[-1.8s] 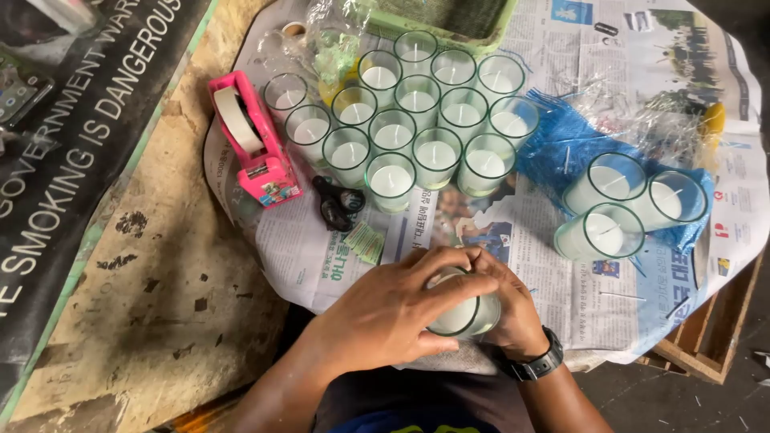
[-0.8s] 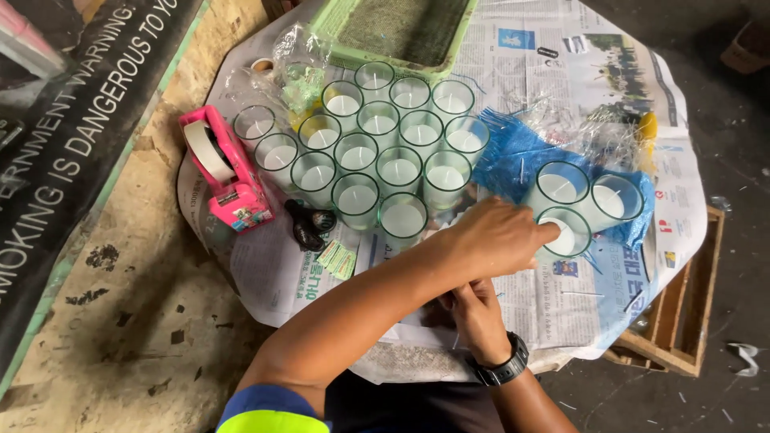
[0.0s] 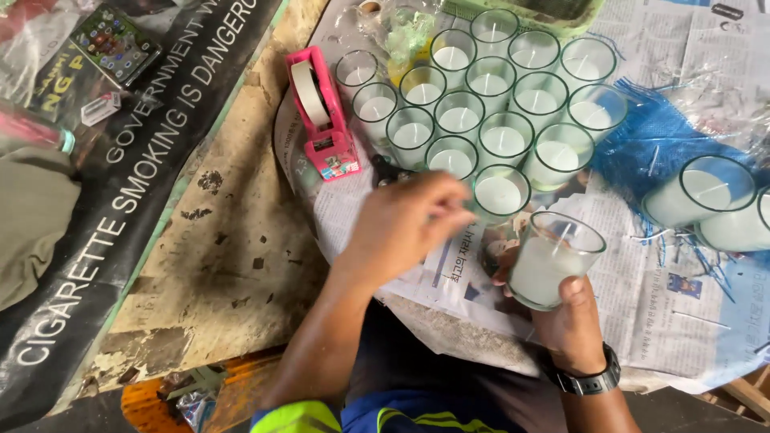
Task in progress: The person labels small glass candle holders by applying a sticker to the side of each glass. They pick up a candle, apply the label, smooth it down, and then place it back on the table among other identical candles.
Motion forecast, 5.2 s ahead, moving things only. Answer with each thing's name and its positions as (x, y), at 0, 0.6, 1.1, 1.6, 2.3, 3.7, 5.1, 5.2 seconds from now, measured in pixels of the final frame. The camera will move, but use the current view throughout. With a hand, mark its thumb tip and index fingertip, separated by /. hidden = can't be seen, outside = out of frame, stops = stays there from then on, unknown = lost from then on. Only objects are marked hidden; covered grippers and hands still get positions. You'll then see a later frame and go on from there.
glass candle holder with white candle: (555, 261) (550, 251) (548, 250) (536, 249) (543, 245) (533, 248) (535, 240) (535, 241)
small green label sticker: hidden hidden (416, 222) (434, 224) (517, 272) (504, 276) (529, 272) (530, 272)
left hand: (473, 219)/(460, 204) (415, 230)/(400, 218) (409, 226)/(398, 222) (431, 228)/(423, 224) (505, 279)/(493, 280) (502, 263)/(485, 262) (525, 270)/(493, 273) (525, 271)/(493, 273)
right hand: (570, 284)/(528, 233) (571, 269)/(519, 241) (567, 265)/(514, 244) (556, 262)/(501, 237) (530, 272)/(546, 215) (512, 278)/(533, 220) (530, 278)/(553, 212) (529, 277)/(553, 213)

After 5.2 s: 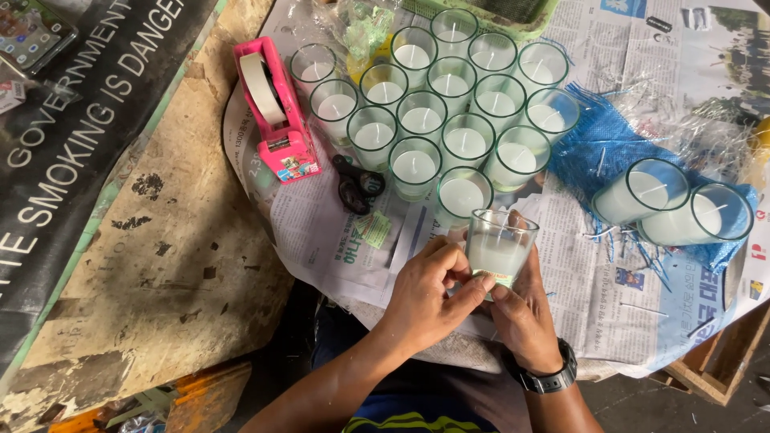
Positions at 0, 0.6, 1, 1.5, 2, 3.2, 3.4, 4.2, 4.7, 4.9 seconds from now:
glass candle holder with white candle: (499, 250) (499, 257) (501, 261) (502, 260) (504, 257) (506, 257) (505, 259) (501, 263) stops
left hand: (490, 279)/(459, 282) (289, 159)/(271, 150) (263, 133)/(275, 130) (260, 130)/(263, 125) (264, 150)/(273, 143) (289, 160)/(289, 158) (280, 177)/(278, 171) (429, 269)/(430, 202) (465, 299)/(482, 244) (478, 294)/(489, 239)

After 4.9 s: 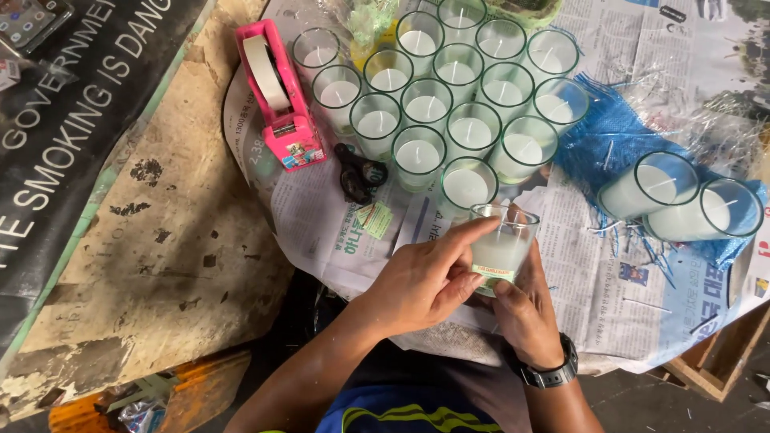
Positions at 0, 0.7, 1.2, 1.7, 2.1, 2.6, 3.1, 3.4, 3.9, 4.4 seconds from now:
glass candle holder with white candle: (499, 249) (498, 254) (519, 247) (518, 245) (517, 246) (512, 247) (511, 244) (509, 243) (507, 244) (471, 258)
small green label sticker: (492, 278) (494, 284) (513, 271) (517, 274) (514, 274) (508, 273) (505, 272) (505, 270) (504, 272) (481, 291)
left hand: (479, 277)/(492, 221) (480, 275)/(461, 195) (515, 325)/(489, 236) (524, 326)/(509, 255) (400, 221)/(391, 198) (272, 134)/(260, 130) (264, 119)/(256, 104) (272, 132)/(281, 128) (293, 139)/(294, 138) (346, 183)/(352, 180)
right hand: (496, 280)/(514, 212) (501, 288)/(512, 216) (527, 277)/(522, 214) (522, 278)/(529, 211) (526, 283)/(526, 212) (519, 281)/(517, 216) (516, 280)/(515, 215) (517, 279)/(515, 213) (513, 278)/(512, 212) (492, 285)/(487, 239)

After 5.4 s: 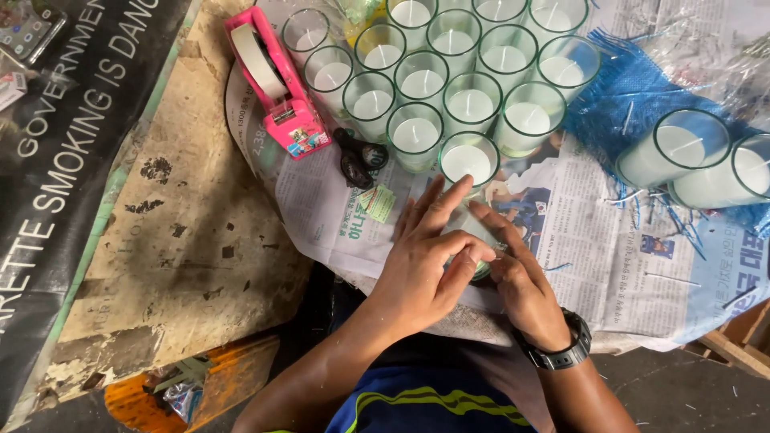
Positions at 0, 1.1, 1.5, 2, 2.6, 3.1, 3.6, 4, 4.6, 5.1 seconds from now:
glass candle holder with white candle: (472, 238) (472, 246) (473, 253) (487, 238) (464, 259) (474, 267) (469, 266) (475, 278) (465, 266) (479, 250)
left hand: (478, 251)/(487, 261) (469, 256)/(472, 243) (476, 254)/(472, 228) (493, 244)/(487, 238) (459, 293)/(453, 212) (473, 311)/(457, 234) (454, 309)/(445, 225) (465, 315)/(464, 243) (463, 288)/(466, 215) (422, 238)/(420, 200)
right hand: (513, 262)/(476, 208) (482, 260)/(478, 213) (477, 268)/(474, 218) (478, 274)/(469, 227) (488, 277)/(479, 221) (533, 251)/(499, 227) (510, 262)/(492, 223) (512, 240)/(501, 221) (505, 260)/(475, 220) (546, 240)/(501, 221)

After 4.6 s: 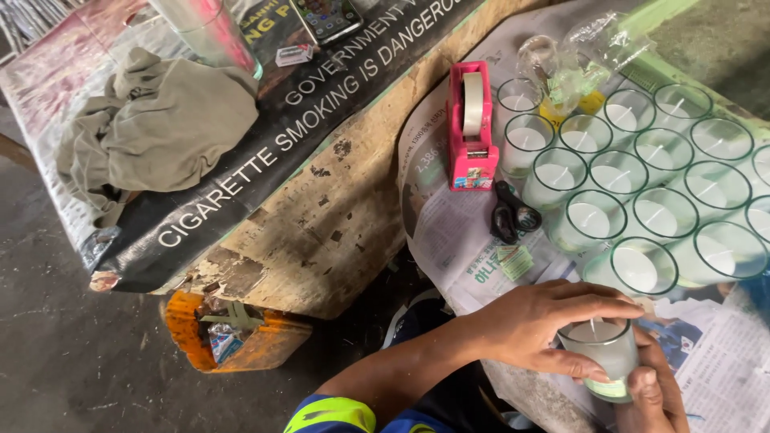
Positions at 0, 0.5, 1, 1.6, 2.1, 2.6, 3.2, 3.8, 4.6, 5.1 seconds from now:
glass candle holder with white candle: (600, 355) (601, 346) (601, 340) (626, 347) outside (769, 309) stops
glass candle holder with white candle: hidden outside outside outside outside outside (690, 366) (680, 360) (662, 355) (663, 353)
small green label sticker: (608, 387) (604, 384) (602, 372) hidden hidden hidden hidden hidden hidden hidden
small green label sticker: hidden hidden hidden hidden hidden hidden hidden hidden (508, 256) (526, 270)
left hand: (600, 375)/(637, 309) (574, 309)/(586, 274) (593, 337)/(600, 300) (645, 377)/(672, 309) (765, 339)/outside outside (702, 383)/(698, 370) (506, 266)/(491, 250) (502, 251)/(498, 250) (508, 259)/(523, 249)
right hand: (647, 370)/(610, 317) (689, 372)/(635, 330) (686, 378)/(611, 315) (630, 386)/(636, 320) (645, 360)/(614, 343) (633, 347)/(616, 343) (666, 410)/(662, 342) (698, 393)/(645, 322) (679, 385)/(635, 323) (679, 380)/(634, 320)

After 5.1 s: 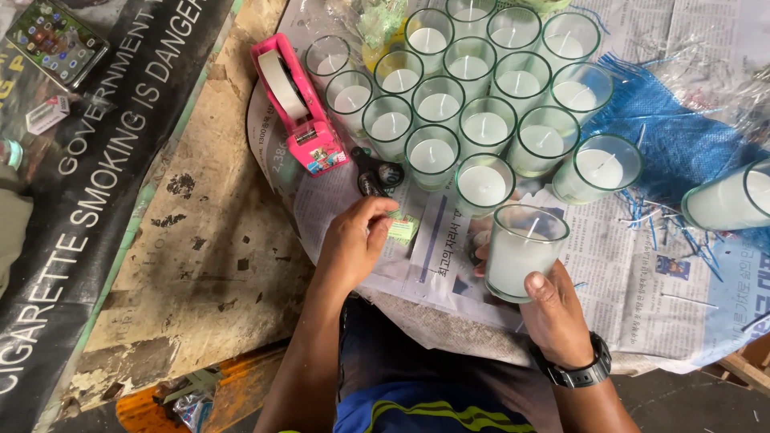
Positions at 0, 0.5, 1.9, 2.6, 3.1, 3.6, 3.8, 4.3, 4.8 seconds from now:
pink tape dispenser: (298, 106) (298, 106) (298, 106) (298, 106) (293, 113) (294, 123) (291, 121) (275, 105) (271, 98)
small green label sticker: (403, 225) (514, 281) (520, 278) stops
left hand: (384, 223)/(393, 207) (500, 270)/(497, 227) (506, 274)/(482, 280) (295, 121)/(297, 122) (302, 150)/(302, 145) (283, 149)/(277, 142) (262, 133)/(273, 134) (233, 106)/(249, 126) (244, 114)/(253, 112)
right hand: (531, 277)/(499, 232) (513, 282)/(518, 221) (518, 281)/(521, 222) stops

